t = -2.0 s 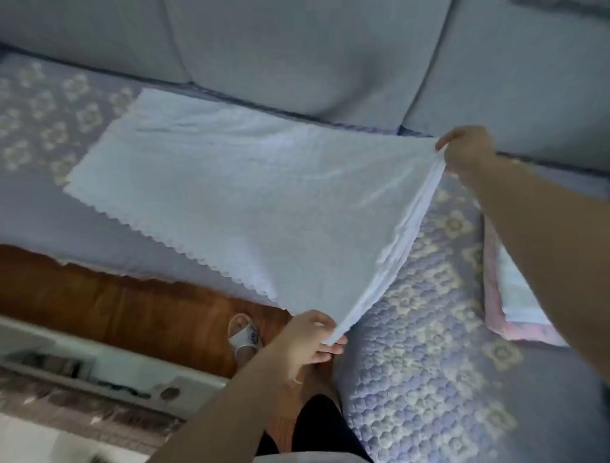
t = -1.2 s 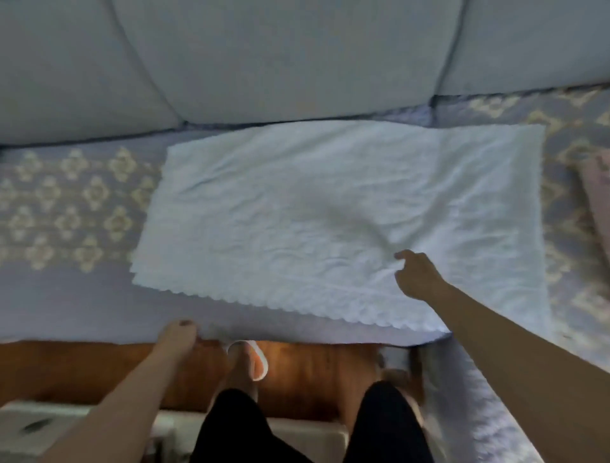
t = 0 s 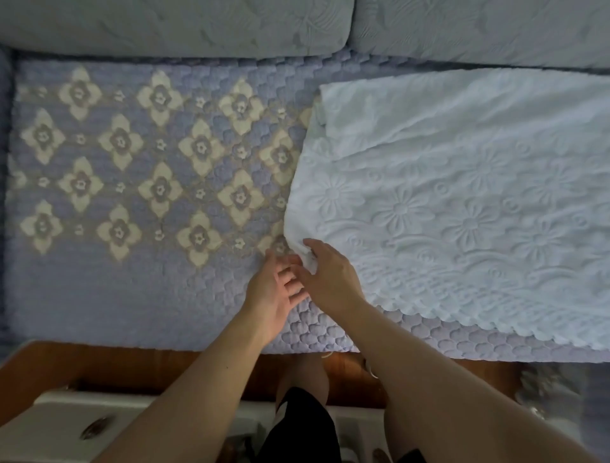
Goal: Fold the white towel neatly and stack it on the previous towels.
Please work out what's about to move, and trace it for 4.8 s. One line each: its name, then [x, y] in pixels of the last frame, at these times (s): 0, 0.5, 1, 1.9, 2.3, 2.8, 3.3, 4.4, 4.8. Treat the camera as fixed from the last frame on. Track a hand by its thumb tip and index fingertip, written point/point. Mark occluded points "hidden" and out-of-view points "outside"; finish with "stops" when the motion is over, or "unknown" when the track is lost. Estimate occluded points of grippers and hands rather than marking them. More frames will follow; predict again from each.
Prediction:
white embossed towel: [491, 200] [480, 199] [480, 207] [489, 203] [487, 213] [486, 223] [457, 229] [452, 212] [456, 211]
left hand: [273, 250]/[301, 258] [297, 280]/[301, 267] [280, 280]/[285, 276] [287, 275]/[292, 284] [283, 280]/[287, 287] [289, 333]/[292, 325] [266, 326]/[270, 326] [253, 317]/[251, 328] [250, 319]/[247, 326]
right hand: [295, 263]/[305, 237] [272, 266]/[288, 240] [313, 242]/[309, 236] [331, 185]/[335, 151] [352, 116]/[336, 116] [314, 99]/[317, 83] [293, 75]/[295, 44] [456, 329]/[448, 336] [457, 346]/[461, 350]

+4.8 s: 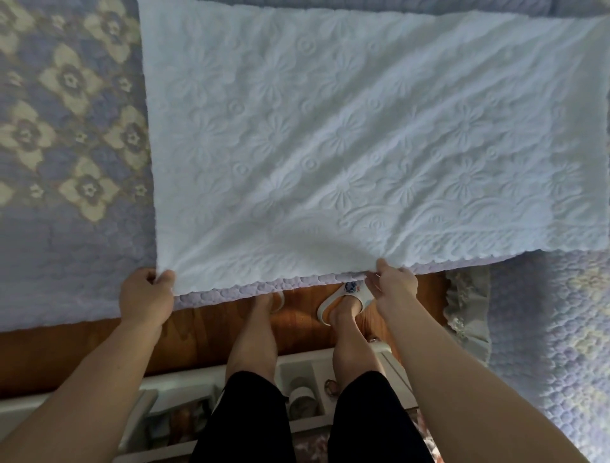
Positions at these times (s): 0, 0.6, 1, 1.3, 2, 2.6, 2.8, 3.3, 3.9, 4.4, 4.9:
white embossed towel: [367, 138] [367, 145] [387, 150] [407, 154] [387, 155] [415, 132] [432, 144] [428, 158] [445, 152] [436, 154] [442, 157]
left hand: [167, 270]/[167, 279] [247, 291]/[265, 257] [392, 285]/[399, 249] [438, 283]/[447, 256] [378, 174]/[362, 144] [467, 101]/[453, 69] [465, 101]/[447, 68] [475, 106]/[457, 75] [286, 223]/[248, 216] [250, 242]/[249, 250] [228, 75]/[216, 91]
right hand: [377, 265]/[381, 267] [458, 284]/[461, 264] [569, 232]/[596, 247] [606, 233]/outside [553, 134]/[565, 117] outside [599, 75]/outside outside [528, 213]/[538, 200] [264, 308]/[268, 241] [348, 235]/[344, 244]

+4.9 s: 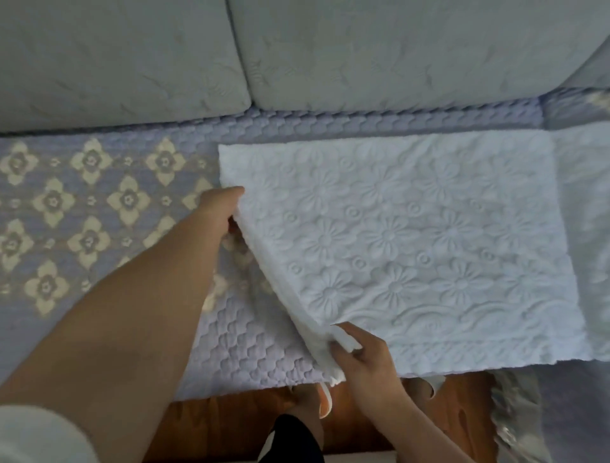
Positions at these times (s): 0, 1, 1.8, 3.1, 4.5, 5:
white embossed towel: [448, 248] [559, 268] [555, 253] [420, 263] [428, 249] [431, 241]
left hand: [244, 190]/[236, 199] outside outside [289, 310]/[268, 325] [309, 211]/[297, 225] [410, 244]/[400, 216]
right hand: [331, 345]/[327, 354] outside outside [541, 354]/[525, 350] [537, 185]/[546, 188] [479, 206]/[498, 185]

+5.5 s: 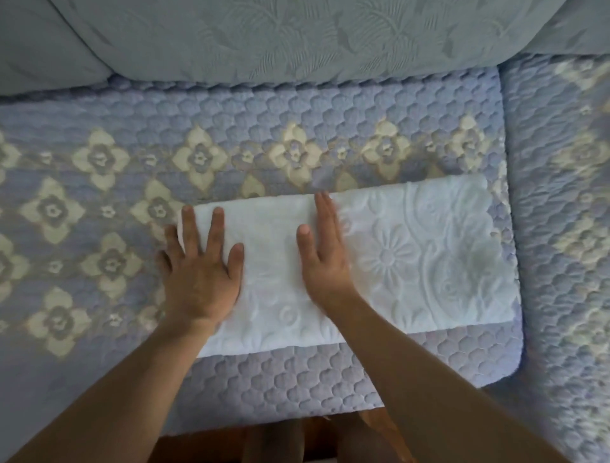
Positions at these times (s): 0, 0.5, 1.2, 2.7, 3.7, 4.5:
white embossed towel: [343, 267] [343, 267] [428, 260] [507, 281] outside outside
left hand: [238, 247]/[216, 215] [227, 238]/[188, 204] [527, 279]/[513, 225] [503, 263]/[475, 255] outside outside
right hand: [300, 224]/[318, 194] [323, 290]/[339, 257] [489, 227]/[495, 211] [589, 262]/[559, 265] outside outside

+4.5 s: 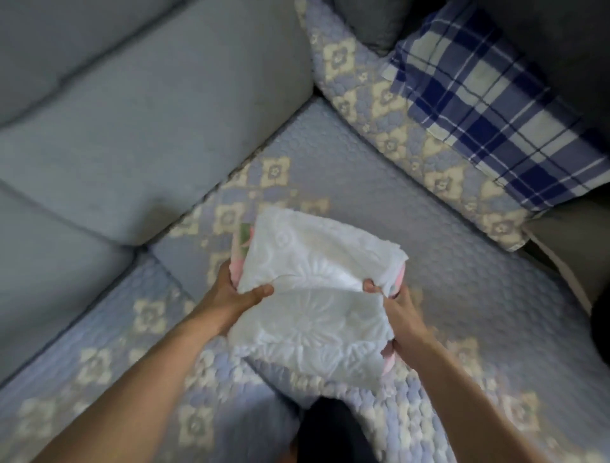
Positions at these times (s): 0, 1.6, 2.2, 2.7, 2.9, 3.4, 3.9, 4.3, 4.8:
white embossed towel: [316, 286] hidden hidden outside outside stops
stack of folded pink and white towels: [316, 325] outside hidden outside outside stops

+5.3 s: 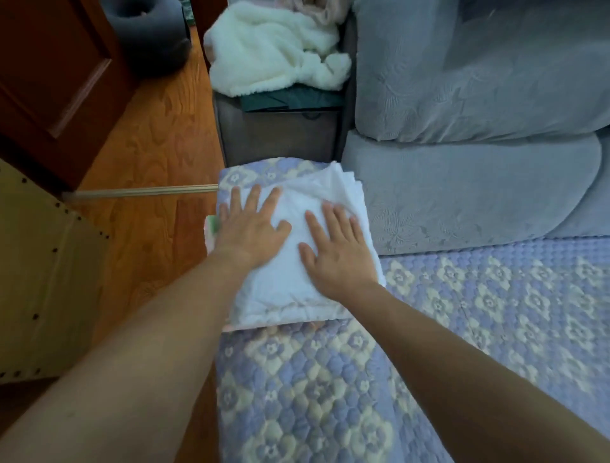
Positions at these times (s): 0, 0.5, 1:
left hand: [285, 216]/[272, 193] [292, 268]/[287, 233] [292, 265]/[284, 230]
right hand: [302, 243]/[310, 213] [358, 251]/[385, 237] [359, 279]/[369, 270]

